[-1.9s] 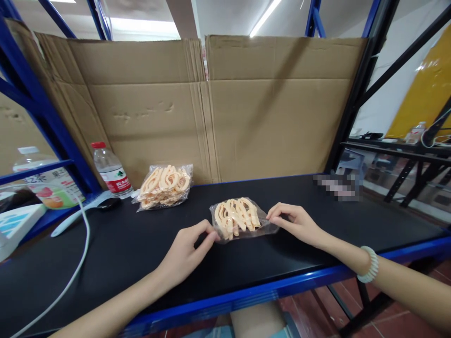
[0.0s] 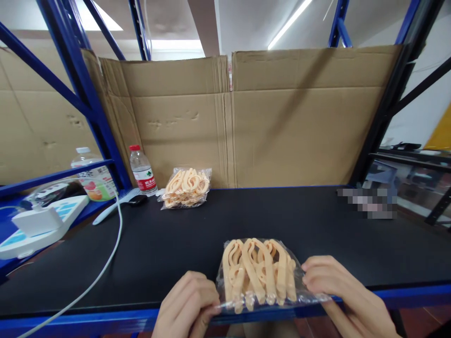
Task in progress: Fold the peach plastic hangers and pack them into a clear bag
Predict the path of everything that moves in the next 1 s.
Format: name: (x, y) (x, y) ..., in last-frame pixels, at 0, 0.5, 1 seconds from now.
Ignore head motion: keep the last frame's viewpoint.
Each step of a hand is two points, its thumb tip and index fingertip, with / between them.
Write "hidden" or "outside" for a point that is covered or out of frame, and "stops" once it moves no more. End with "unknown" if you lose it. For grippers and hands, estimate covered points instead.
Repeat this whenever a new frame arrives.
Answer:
clear bag of folded peach hangers: (259, 273) (206, 197) (187, 177)
left hand: (211, 303)/(220, 313) (170, 173)/(172, 177) (174, 161)/(170, 159)
right hand: (321, 293)/(308, 295) (227, 165)/(227, 169) (202, 161)/(205, 162)

